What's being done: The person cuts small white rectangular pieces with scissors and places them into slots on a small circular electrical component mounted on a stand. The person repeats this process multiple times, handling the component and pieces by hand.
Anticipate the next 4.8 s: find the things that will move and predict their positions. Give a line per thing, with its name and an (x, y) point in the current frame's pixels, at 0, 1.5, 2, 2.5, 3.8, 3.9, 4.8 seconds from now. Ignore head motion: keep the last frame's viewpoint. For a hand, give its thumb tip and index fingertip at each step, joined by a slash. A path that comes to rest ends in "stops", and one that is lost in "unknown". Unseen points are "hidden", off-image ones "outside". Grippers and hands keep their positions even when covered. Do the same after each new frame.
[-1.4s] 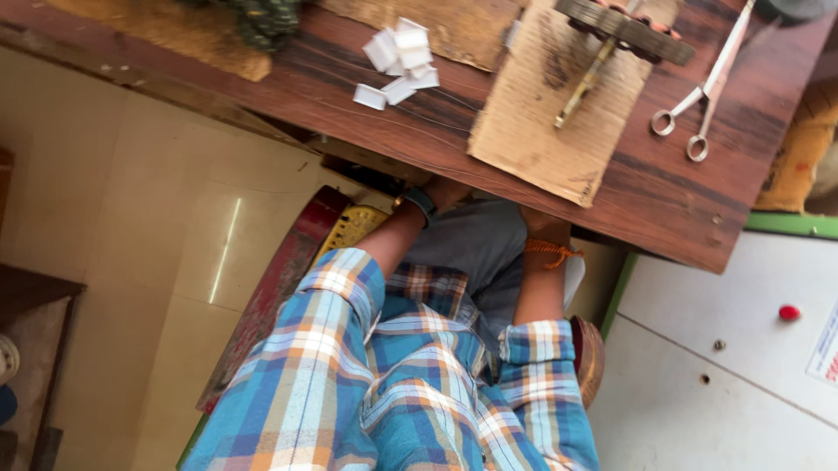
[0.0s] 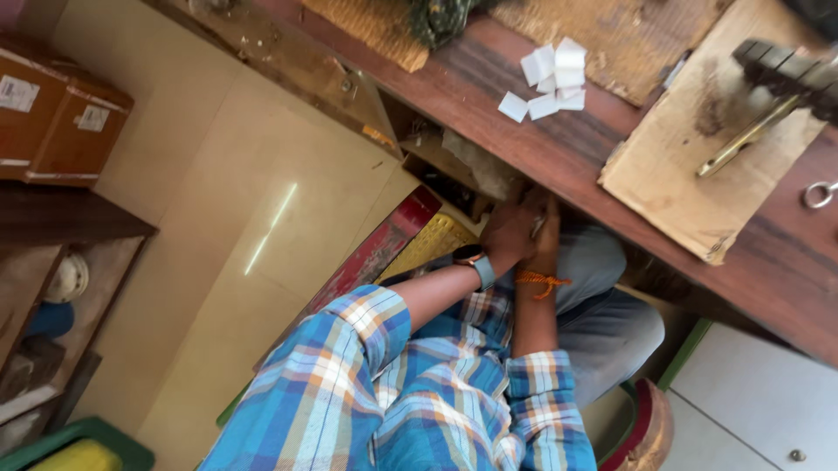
translucent white plastic bag: (479, 164) (547, 239) (567, 218) (542, 219) (538, 223) (533, 223) (541, 215)
left hand: (535, 239)/(544, 185) (544, 233)/(549, 229) (566, 269)/(576, 229) (534, 166)/(538, 168) (515, 149)/(520, 152) (508, 153)/(511, 155) (544, 271)/(547, 213)
right hand: (545, 189)/(531, 175) (673, 256)/(681, 247) (601, 230)/(592, 235) (546, 209)/(540, 196) (559, 189)/(549, 185) (558, 183)/(548, 179) (574, 174)/(563, 172)

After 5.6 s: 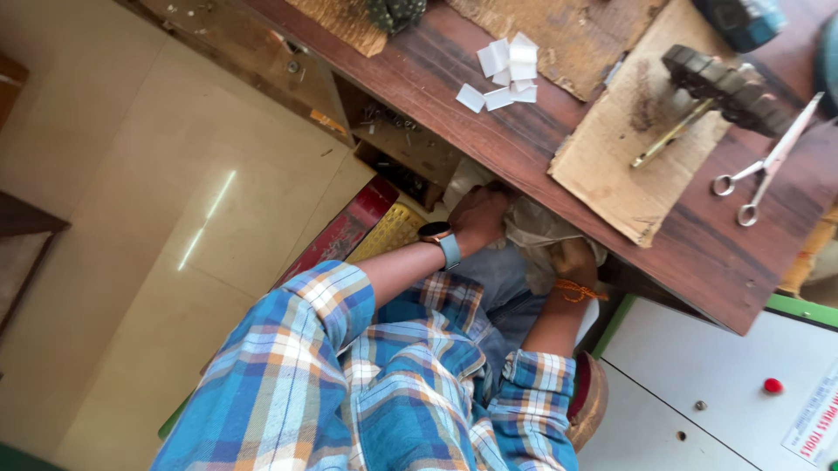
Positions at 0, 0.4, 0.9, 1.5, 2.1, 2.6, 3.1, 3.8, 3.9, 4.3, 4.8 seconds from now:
translucent white plastic bag: (526, 225) (529, 210) (471, 196) hidden hidden hidden hidden hidden hidden hidden hidden
small white rectangular piece: hidden hidden hidden hidden hidden hidden (697, 244) (697, 244) (697, 244) (698, 238) (691, 307)
left hand: (503, 215)/(526, 185) (514, 184)/(523, 172) (471, 157)/(469, 153) (405, 69)/(429, 60) (451, 115)/(435, 98) (464, 208)/(447, 197) (585, 340)/(583, 330) (602, 373)/(576, 354) (614, 382)/(585, 359) (599, 404)/(582, 384) (591, 403)/(576, 382)
right hand: (565, 199)/(553, 199) (547, 165)/(535, 168) (504, 154)/(495, 162) (588, 306)/(569, 324) (750, 390)/(716, 389) (733, 254)/(756, 228) (717, 272)/(731, 264) unknown

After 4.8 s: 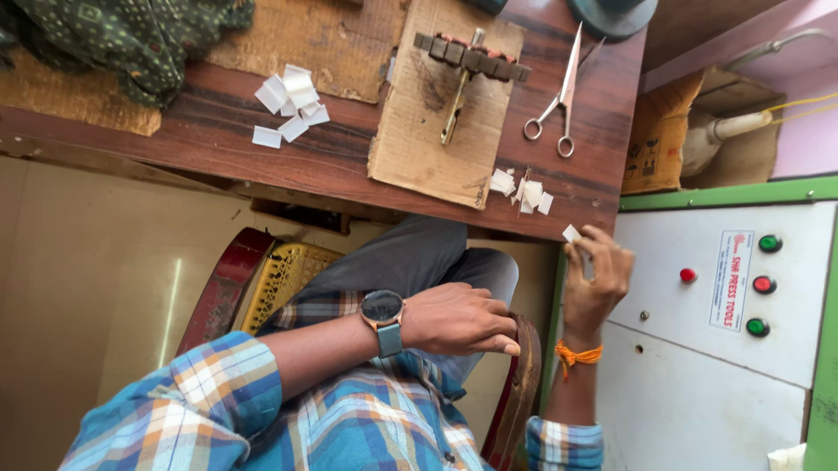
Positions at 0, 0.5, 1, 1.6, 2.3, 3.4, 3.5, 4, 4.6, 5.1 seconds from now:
metal scissors: (564, 99) (564, 99) (564, 99) (596, 154) (606, 227) (518, 286) (521, 280) (537, 241) (517, 241) (465, 226)
small white rectangular piece: (572, 234) (500, 296) (504, 289) (509, 279) (561, 213) (568, 227) (563, 230) (558, 178) (530, 153) (481, 168)
left hand: (513, 355)/(504, 339) (504, 300)/(505, 291) (494, 309)/(496, 304) (514, 288)/(531, 285) (560, 218)/(574, 203) (573, 224)/(578, 212) (566, 226)/(576, 211) (562, 174)/(561, 160) (539, 149)/(550, 133) (493, 160)/(487, 155)
right hand: (566, 245)/(579, 237) (496, 301)/(499, 304) (592, 210)/(585, 216) (576, 182)/(588, 183) (585, 257)/(621, 220) (479, 334)/(482, 264) (483, 322)/(489, 252) (485, 272)/(485, 235) (476, 309)/(460, 231) (437, 304)/(426, 236)

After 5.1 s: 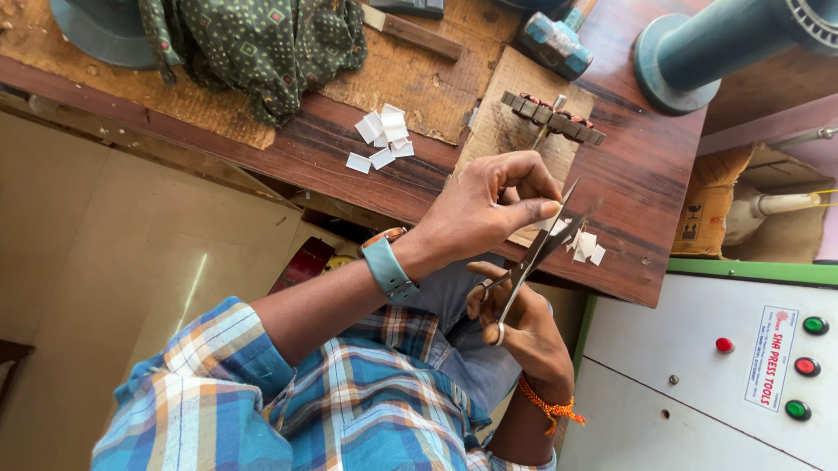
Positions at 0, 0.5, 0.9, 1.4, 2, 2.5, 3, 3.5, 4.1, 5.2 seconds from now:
metal scissors: (526, 266) (517, 267) (520, 265) (520, 259) (509, 256) (506, 257) (607, 293) (604, 289) (612, 324) (541, 277)
small white rectangular piece: (550, 216) (532, 224) (534, 225) (532, 226) (518, 220) (508, 225) (500, 211) hidden hidden (550, 245)
left hand: (556, 209)/(550, 204) (539, 211)/(534, 205) (541, 213)/(534, 207) (539, 214)/(532, 208) (524, 208)/(516, 205) (515, 210)/(511, 210) (504, 204)/(520, 199) (513, 290)/(548, 272) (541, 300)/(544, 288) (552, 233)/(552, 226)
right hand: (483, 335)/(472, 268) (487, 349)/(457, 282) (490, 347)/(463, 279) (492, 347)/(464, 279) (484, 340)/(464, 302) (480, 343)/(460, 314) (543, 348)/(521, 298) (528, 290)/(543, 271) (536, 305)/(558, 302) (499, 348)/(478, 292)

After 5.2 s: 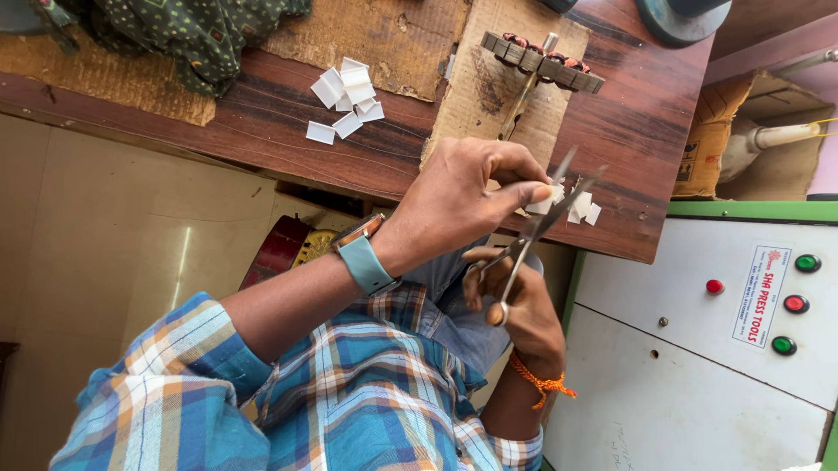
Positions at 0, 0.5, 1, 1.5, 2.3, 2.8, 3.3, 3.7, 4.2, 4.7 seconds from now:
metal scissors: (530, 235) (511, 239) (503, 239) (497, 245) (506, 268) (511, 272) (523, 276) (518, 274) (539, 281) (641, 292)
small white rectangular piece: (540, 203) (519, 202) (508, 197) (503, 201) (517, 223) (521, 235) (526, 243) (521, 241) (524, 228) (546, 242)
left hand: (542, 190)/(541, 181) (523, 187)/(518, 184) (513, 181)/(505, 180) (506, 186)/(501, 191) (522, 206)/(514, 215) (526, 222)/(522, 224) (531, 229)/(529, 231) (525, 227)/(519, 232) (527, 212)/(521, 218) (546, 238)/(548, 224)
right hand: (489, 315)/(465, 254) (479, 330)/(455, 277) (479, 329)/(454, 277) (467, 334)/(454, 297) (481, 363)/(451, 300) (480, 367)/(446, 299) (489, 359)/(458, 293) (478, 352)/(458, 290) (502, 340)/(482, 298) (555, 270)/(569, 241)

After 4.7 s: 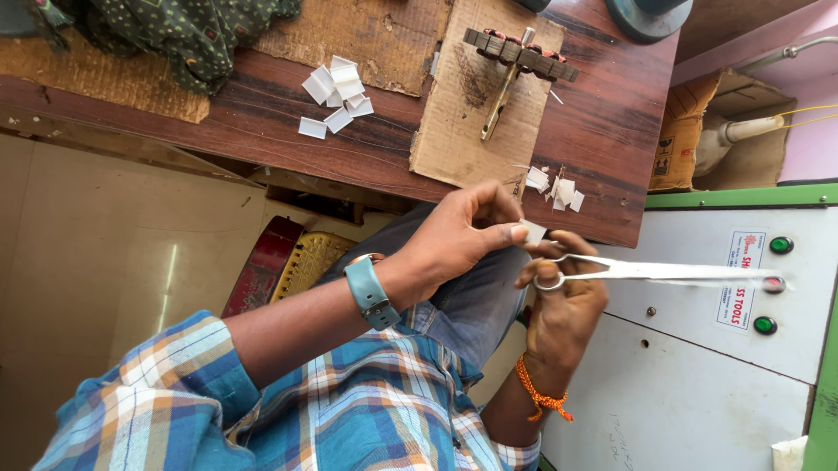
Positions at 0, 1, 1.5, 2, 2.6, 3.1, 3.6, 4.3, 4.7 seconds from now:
metal scissors: (621, 270) (489, 270) (543, 286) (610, 174) (607, 167) stops
small white rectangular piece: (532, 234) (498, 231) (496, 220) (504, 261) (513, 265) (562, 259) hidden hidden (575, 212)
left hand: (531, 229)/(532, 217) (496, 222)/(498, 216) (498, 213)/(495, 213) (504, 257)/(505, 252) (505, 268)/(504, 256) (556, 264)/(554, 248) (561, 236)/(560, 229) (543, 227)/(554, 208) (568, 220)/(572, 204)
right hand: (541, 261)/(554, 233) (455, 354)/(446, 309) (512, 334)/(504, 314) (635, 208)/(643, 196) (514, 268)/(524, 256) (560, 262)/(576, 261) (567, 234)/(587, 234) (575, 203)/(574, 195) (581, 235)/(583, 212)

